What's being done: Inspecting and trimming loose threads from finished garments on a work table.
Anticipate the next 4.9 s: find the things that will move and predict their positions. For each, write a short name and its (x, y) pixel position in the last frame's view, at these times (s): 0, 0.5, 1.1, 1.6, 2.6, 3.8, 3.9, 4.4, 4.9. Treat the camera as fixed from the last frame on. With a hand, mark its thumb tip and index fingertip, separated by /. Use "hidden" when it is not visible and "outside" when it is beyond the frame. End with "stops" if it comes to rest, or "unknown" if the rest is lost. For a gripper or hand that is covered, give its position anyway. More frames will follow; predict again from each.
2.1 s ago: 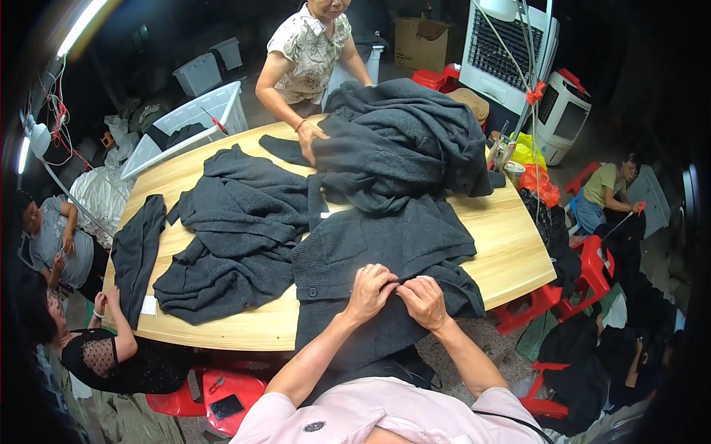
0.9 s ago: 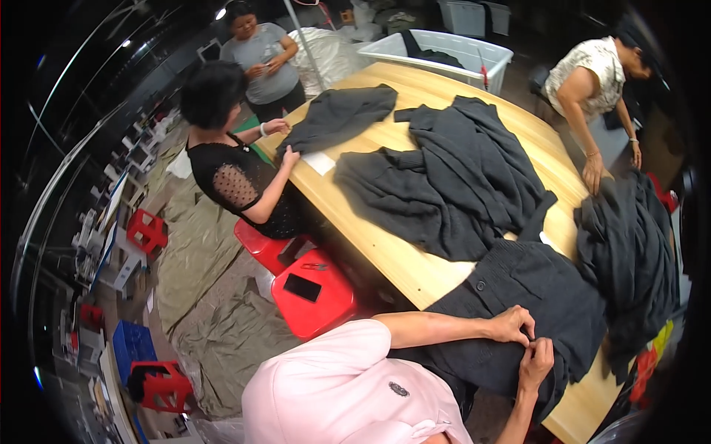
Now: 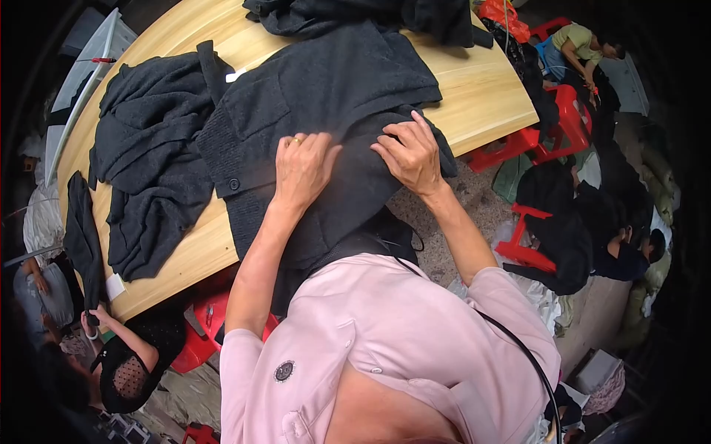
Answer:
dark gray buttoned cardigan: (328, 139) (347, 125) (329, 132) (313, 144) (302, 149) (158, 236) (79, 414) (75, 288) (89, 262)
dark gray buttoned cardigan: (150, 216) (150, 216) (150, 216) (150, 216) (150, 216) (150, 216) (150, 216) (150, 216) (175, 215)
left hand: (336, 148)/(329, 142) (368, 111)/(366, 106) (374, 118)/(373, 117) (383, 137)/(379, 126) (368, 156)/(387, 133) (202, 280)/(172, 270) (125, 324)/(101, 318) (82, 289)/(69, 290) (119, 234)/(108, 237)
right hand: (380, 145)/(386, 140) (386, 145)/(382, 134) (389, 130)/(385, 123) (391, 132)/(395, 129) (391, 110)/(418, 89) unknown

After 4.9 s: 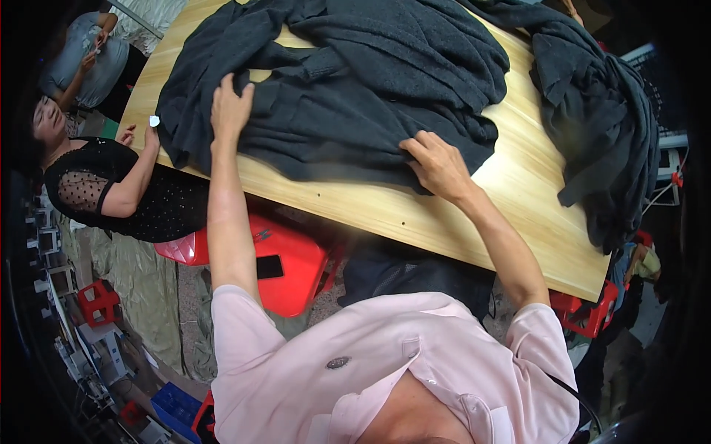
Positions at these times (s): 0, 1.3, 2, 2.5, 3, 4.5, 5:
dark gray buttoned cardigan: (344, 133) (442, 203) (438, 197) (437, 185) (434, 182) (435, 181) (435, 165)
left hand: (250, 83)/(230, 72) (379, 245)/(371, 235) (397, 242)/(385, 234) (394, 194)/(383, 187) (385, 62)/(379, 34) (321, 155)/(328, 142) (342, 168)/(335, 165)
right hand: (412, 162)/(406, 146) (529, 231)/(538, 207) (535, 212)/(544, 216) (514, 157)/(523, 148) (535, 170)/(538, 160) (366, 209)/(364, 189) (358, 208)/(352, 198)

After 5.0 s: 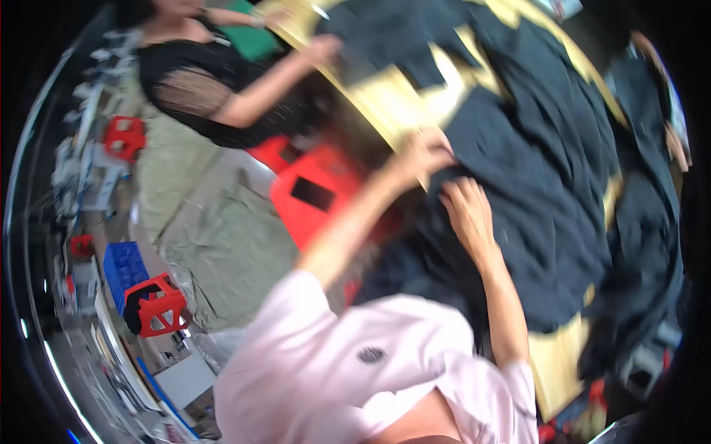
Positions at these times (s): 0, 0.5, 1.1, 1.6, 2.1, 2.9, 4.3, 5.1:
dark gray buttoned cardigan: (517, 211) (506, 224) (514, 217) (522, 214) (511, 231) (502, 228) (508, 234) (509, 229)
left hand: (453, 162)/(449, 157) (440, 167)/(440, 157) (444, 184)/(441, 181) (443, 181)/(440, 178) (428, 195)/(433, 186) (414, 177)/(419, 180) (468, 197)/(464, 194) (464, 205)/(468, 200)
right hand: (443, 201)/(446, 189) (455, 212)/(455, 197) (448, 203)/(443, 194) (443, 192)/(444, 189) (441, 199)/(441, 199) (440, 211)/(444, 207) (469, 223)/(472, 224) (476, 214)/(479, 217)

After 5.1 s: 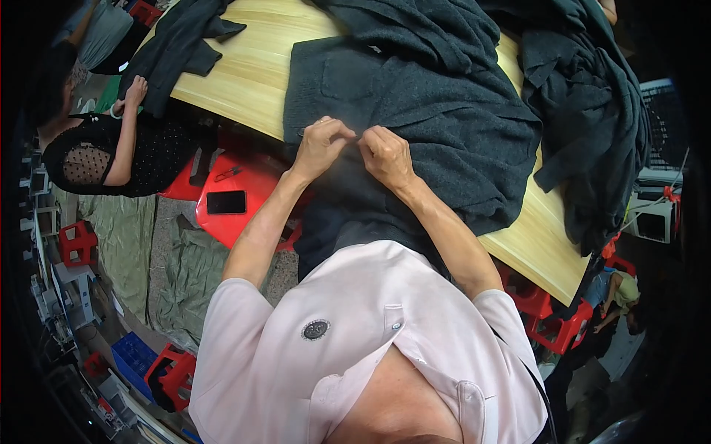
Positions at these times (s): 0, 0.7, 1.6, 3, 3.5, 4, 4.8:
left hand: (349, 140)/(350, 134) (350, 145)/(351, 141) (353, 141)/(353, 129) (404, 135)/(402, 130) (398, 139)/(394, 133) (399, 145)/(399, 141) (395, 142)/(395, 139)
right hand: (362, 142)/(365, 142) (369, 146)/(368, 143) (369, 139)/(368, 131) (399, 168)/(403, 163) (412, 156)/(413, 157) (412, 154)/(411, 151) (409, 146)/(411, 151)

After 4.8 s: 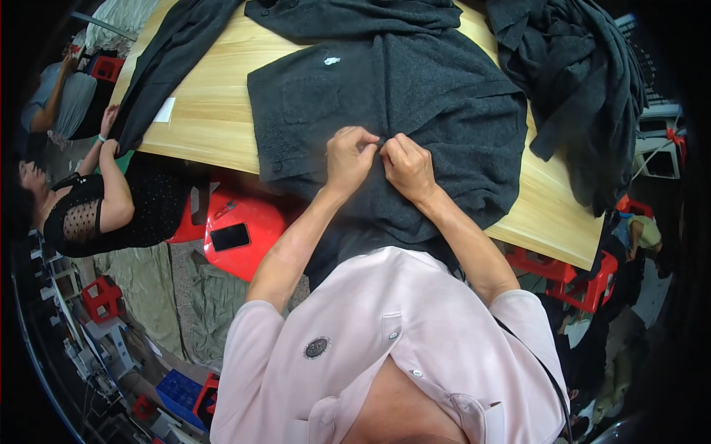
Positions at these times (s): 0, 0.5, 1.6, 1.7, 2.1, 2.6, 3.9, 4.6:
dark gray buttoned cardigan: (383, 133) (407, 139) (421, 145) (421, 144) (409, 141) (386, 130) (374, 127) (364, 132)
left hand: (374, 147)/(373, 144) (381, 150)/(368, 145) (414, 125)/(417, 115) (418, 122)/(421, 118) (425, 138)/(423, 131) (431, 162)/(427, 151) (427, 144)/(420, 144) (309, 153)/(279, 131)
right hand: (389, 148)/(391, 154) (426, 159)/(434, 155) (436, 168)/(435, 158) (434, 170)/(434, 160) (439, 156)/(436, 151) (441, 156)/(439, 154) (440, 151)/(438, 147) (422, 137)/(433, 100)

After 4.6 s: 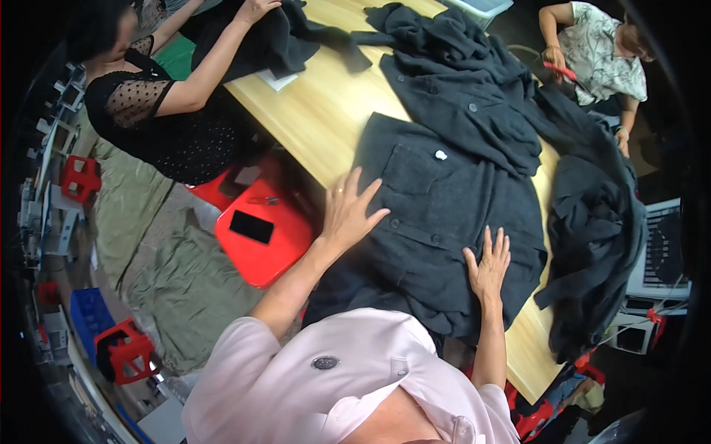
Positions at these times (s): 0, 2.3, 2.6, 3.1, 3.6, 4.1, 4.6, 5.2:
dark gray buttoned cardigan: (444, 228) (325, 47) (306, 73) (323, 70) (357, 87) stops
dark gray buttoned cardigan: (467, 117) (467, 117) (467, 117) (455, 139) (465, 222) (479, 133) (556, 107) (461, 259)
left hand: (387, 213)/(379, 180) (236, 174)/(210, 141) (277, 124)/(259, 106) (352, 121)/(338, 95) (404, 186)/(440, 179) (452, 68)/(466, 70) outside (373, 268)/(380, 264)

